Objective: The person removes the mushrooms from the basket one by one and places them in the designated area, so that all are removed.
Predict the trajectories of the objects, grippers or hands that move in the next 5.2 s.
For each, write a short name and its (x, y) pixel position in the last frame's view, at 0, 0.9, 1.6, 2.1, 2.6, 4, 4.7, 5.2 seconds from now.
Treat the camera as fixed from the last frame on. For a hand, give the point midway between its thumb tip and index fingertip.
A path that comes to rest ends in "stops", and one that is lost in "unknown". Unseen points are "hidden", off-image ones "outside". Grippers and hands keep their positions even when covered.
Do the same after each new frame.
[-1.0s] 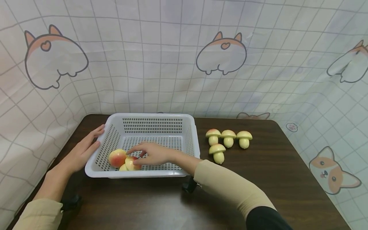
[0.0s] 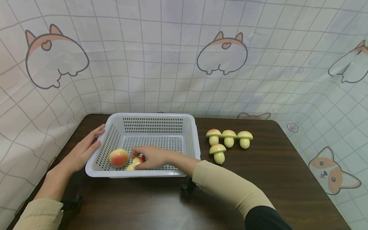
yellow toy mushroom with red-tinted cap: (137, 163) (145, 160) (147, 158) (151, 155) (156, 151) (185, 141) (199, 144) (211, 144)
right hand: (136, 161) (141, 157) (143, 155) (146, 153) (152, 148) (180, 138) (194, 139) (206, 140)

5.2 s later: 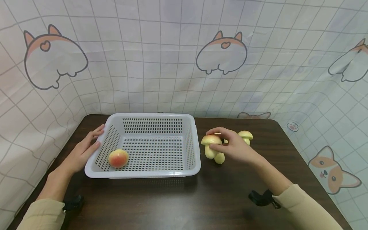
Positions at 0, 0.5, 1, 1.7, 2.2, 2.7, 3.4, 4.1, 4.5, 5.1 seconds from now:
yellow toy mushroom with red-tinted cap: (211, 144) (221, 143) (229, 145) (236, 148) (237, 151) stops
right hand: (206, 140) (217, 139) (225, 140) (232, 143) (232, 145) (232, 147) (233, 146) (236, 134) (228, 128) (214, 124)

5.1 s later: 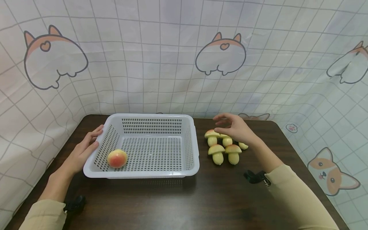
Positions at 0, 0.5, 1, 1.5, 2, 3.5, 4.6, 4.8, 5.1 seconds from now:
right hand: (213, 125) (200, 124) (187, 127) (173, 129) (161, 133) (129, 154) (121, 156) stops

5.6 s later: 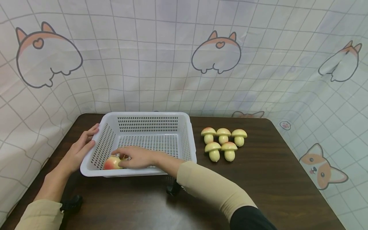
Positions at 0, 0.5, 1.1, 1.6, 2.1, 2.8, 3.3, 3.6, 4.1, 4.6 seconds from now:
yellow toy mushroom with red-tinted cap: (113, 164) (113, 163) (116, 164) (124, 162) (127, 162) (139, 155) (152, 146) (165, 137) (185, 136) (204, 135)
right hand: (118, 158) (118, 159) (118, 158) (125, 162) (127, 162) (134, 154) (147, 143) (160, 135) (180, 133) (199, 131)

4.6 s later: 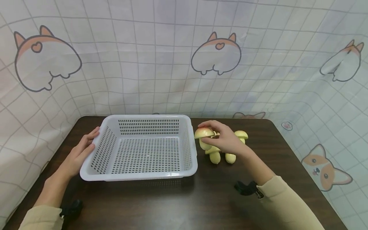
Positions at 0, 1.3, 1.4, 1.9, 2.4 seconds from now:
yellow toy mushroom with red-tinted cap: (205, 137) (248, 146) (249, 147) (249, 151) (246, 152)
right hand: (199, 133) (243, 140) (244, 141) (243, 145) (241, 145)

